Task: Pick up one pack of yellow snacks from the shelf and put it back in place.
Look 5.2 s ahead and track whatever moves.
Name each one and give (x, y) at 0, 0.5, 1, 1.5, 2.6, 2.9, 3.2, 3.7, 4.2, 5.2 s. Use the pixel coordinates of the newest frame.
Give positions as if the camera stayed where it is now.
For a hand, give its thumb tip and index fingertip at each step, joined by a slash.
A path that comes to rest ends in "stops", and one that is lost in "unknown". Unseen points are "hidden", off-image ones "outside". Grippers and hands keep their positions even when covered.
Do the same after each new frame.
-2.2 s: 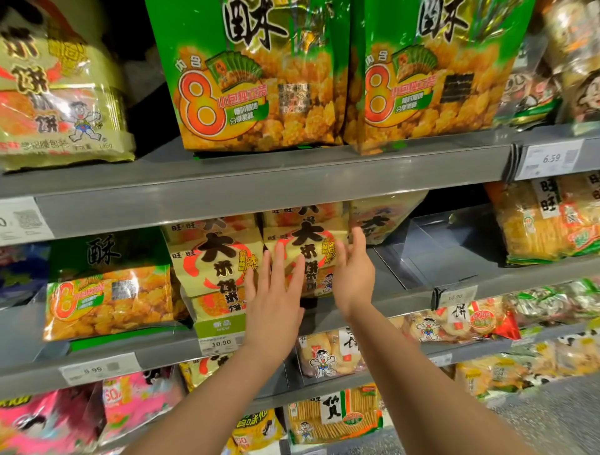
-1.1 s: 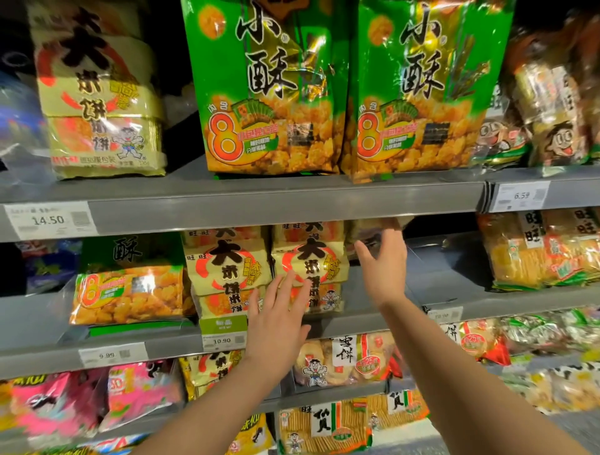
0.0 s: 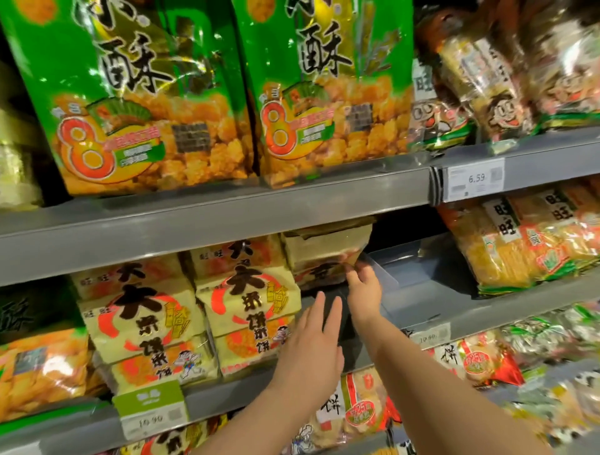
pale yellow rice cracker pack: (325, 253) (327, 261) (325, 268) (312, 271) stops
pale yellow rice cracker pack: outside outside outside outside outside outside outside (17, 96) (306, 293) (394, 360)
left hand: (342, 333)/(339, 284) (339, 356)/(337, 301) (337, 369)/(340, 316) (322, 300)/(329, 282) outside outside outside outside (138, 294)/(162, 308) (256, 309)/(263, 317)
right hand: (350, 271)/(346, 268) (365, 258)/(362, 267) (360, 293)/(360, 277) (326, 262)/(328, 253) outside/(42, 139) outside outside outside/(81, 101) (344, 400)/(363, 327) (434, 450)/(439, 396)

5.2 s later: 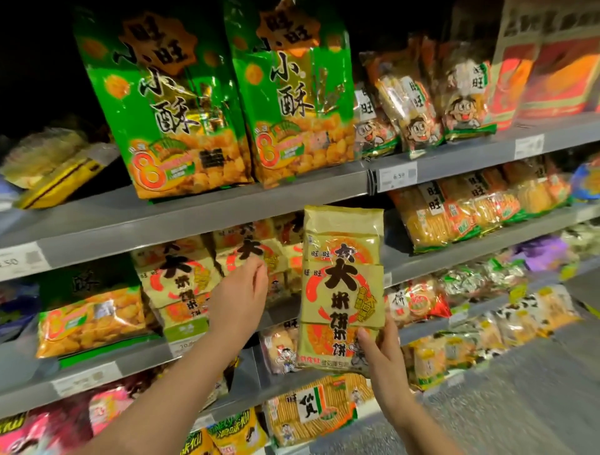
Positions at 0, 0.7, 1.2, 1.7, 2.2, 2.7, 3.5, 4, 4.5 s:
pale yellow rice cracker pack: (341, 289) (325, 246) (309, 238) (306, 237) (296, 241) stops
pale yellow rice cracker pack: (42, 155) (42, 155) (42, 155) (42, 155) (42, 155) (42, 155) (34, 142) outside (98, 200)
left hand: (261, 263)/(265, 269) (323, 290)/(318, 274) (309, 281)/(313, 262) (308, 281)/(311, 269) (219, 232)/(219, 235) (50, 183)/(28, 166) (59, 177)/(46, 173) (21, 181)/(39, 194) (80, 252)/(97, 262)
right hand: (359, 329)/(363, 305) (340, 266)/(343, 255) (320, 282)/(323, 261) (323, 274)/(318, 261) (236, 221)/(227, 220) (32, 164)/(41, 139) (22, 115)/(63, 129) (16, 82)/(31, 89) (159, 201)/(169, 202)

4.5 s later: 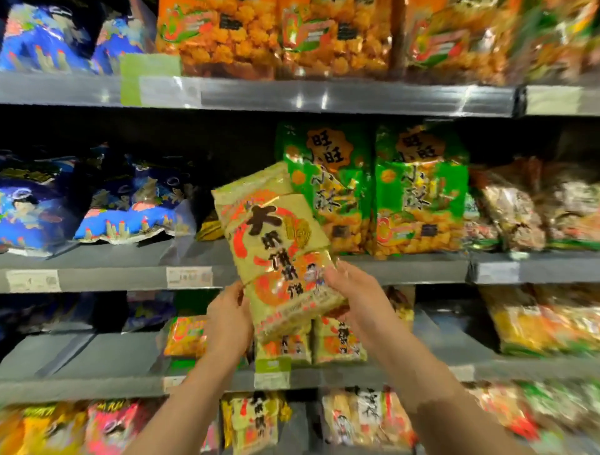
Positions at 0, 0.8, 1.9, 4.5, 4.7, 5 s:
pale yellow rice cracker pack: (277, 251) (424, 347) (395, 319) hidden hidden (406, 312)
gold seaweed rice cracker bag: (210, 228) (210, 228) hidden (230, 202) (231, 203) (236, 197)
left hand: (253, 284)/(260, 294) (366, 359)/(369, 362) (382, 317)/(391, 288) (211, 244)/(211, 225) (196, 246)/(203, 243) (208, 245)/(204, 242)
right hand: (324, 263)/(319, 261) (464, 385)/(449, 385) (391, 345)/(396, 310) unknown

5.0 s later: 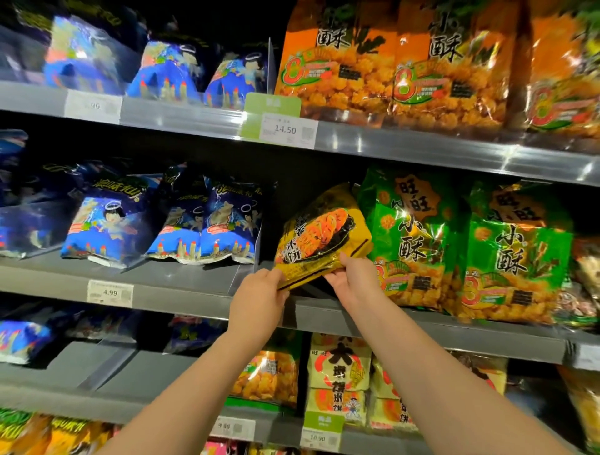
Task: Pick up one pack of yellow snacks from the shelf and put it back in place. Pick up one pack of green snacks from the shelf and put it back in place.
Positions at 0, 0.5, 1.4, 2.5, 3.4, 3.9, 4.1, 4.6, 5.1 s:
gold seaweed rice cracker bag: (322, 236) (333, 233) (346, 390) outside outside outside outside outside hidden
left hand: (287, 282)/(282, 277) (284, 272)/(266, 266) (317, 439)/(274, 392) outside outside outside (301, 417)/(301, 444) (306, 296)/(307, 308) (341, 249)/(334, 248)
right hand: (335, 257)/(336, 243) (354, 264)/(352, 249) outside outside outside outside (330, 424)/(318, 413) (354, 298)/(348, 289) (360, 253)/(367, 242)

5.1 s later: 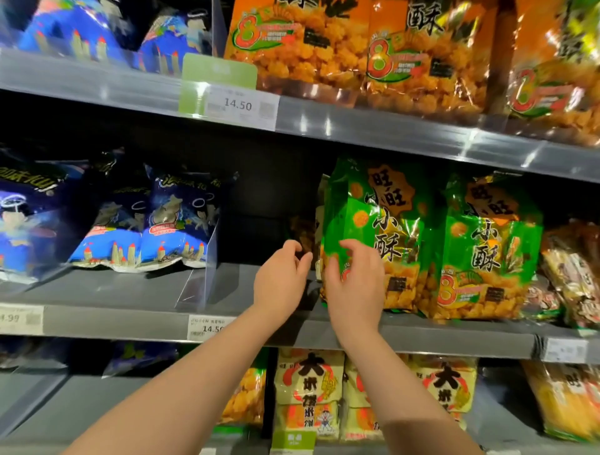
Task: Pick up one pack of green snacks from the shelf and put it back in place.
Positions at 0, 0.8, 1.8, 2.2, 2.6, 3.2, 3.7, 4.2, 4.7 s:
large green snack bag: (380, 233) (324, 232) (249, 226) stops
pale yellow rice cracker pack: hidden hidden (353, 233) (353, 233) (353, 233) (353, 239) (385, 245) (482, 276) (478, 403)
left hand: (310, 249)/(302, 247) (273, 249)/(267, 264) (329, 276)/(323, 266) (373, 285)/(358, 257) (374, 278)/(346, 243) (376, 285)/(344, 244) (388, 303)/(352, 254) (413, 359)/(368, 310) (424, 447)/(402, 436)
right hand: (332, 254)/(339, 241) (344, 270)/(392, 249) (345, 276)/(365, 259) (365, 299)/(369, 278) (355, 274)/(370, 276) (355, 271)/(379, 267) (391, 275)/(409, 256) (487, 340)/(508, 303) outside/(485, 437)

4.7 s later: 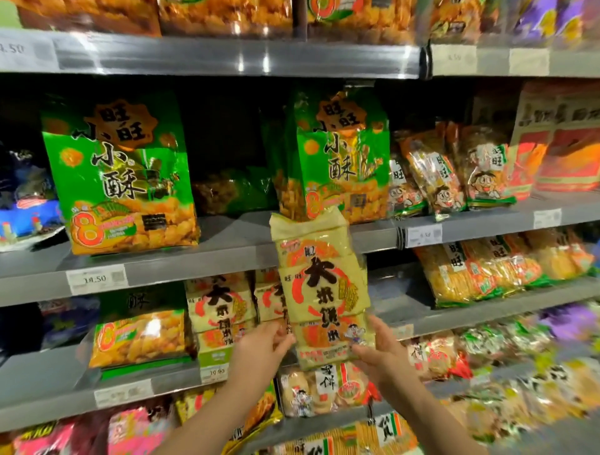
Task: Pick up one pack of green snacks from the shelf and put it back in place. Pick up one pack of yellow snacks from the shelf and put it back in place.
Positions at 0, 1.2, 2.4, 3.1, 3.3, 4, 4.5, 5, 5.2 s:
pale yellow rice cracker pack: (322, 286) (371, 288) (363, 289) (362, 288) (355, 288) (356, 294) (356, 294) (356, 294) hidden
left hand: (295, 331)/(284, 329) (331, 326)/(331, 305) (320, 342)/(320, 307) (331, 344)/(332, 311) (329, 340)/(329, 305) (328, 339)/(319, 303) (275, 373)/(260, 342) (198, 453)/(180, 442) (197, 449)/(179, 440)
right hand: (346, 351)/(352, 314) (371, 305)/(367, 300) (328, 310)/(373, 298) (345, 305)/(371, 274) (332, 295)/(346, 270) (351, 330)/(361, 303) (303, 360)/(303, 352) (230, 416)/(250, 396) (222, 412)/(252, 382)

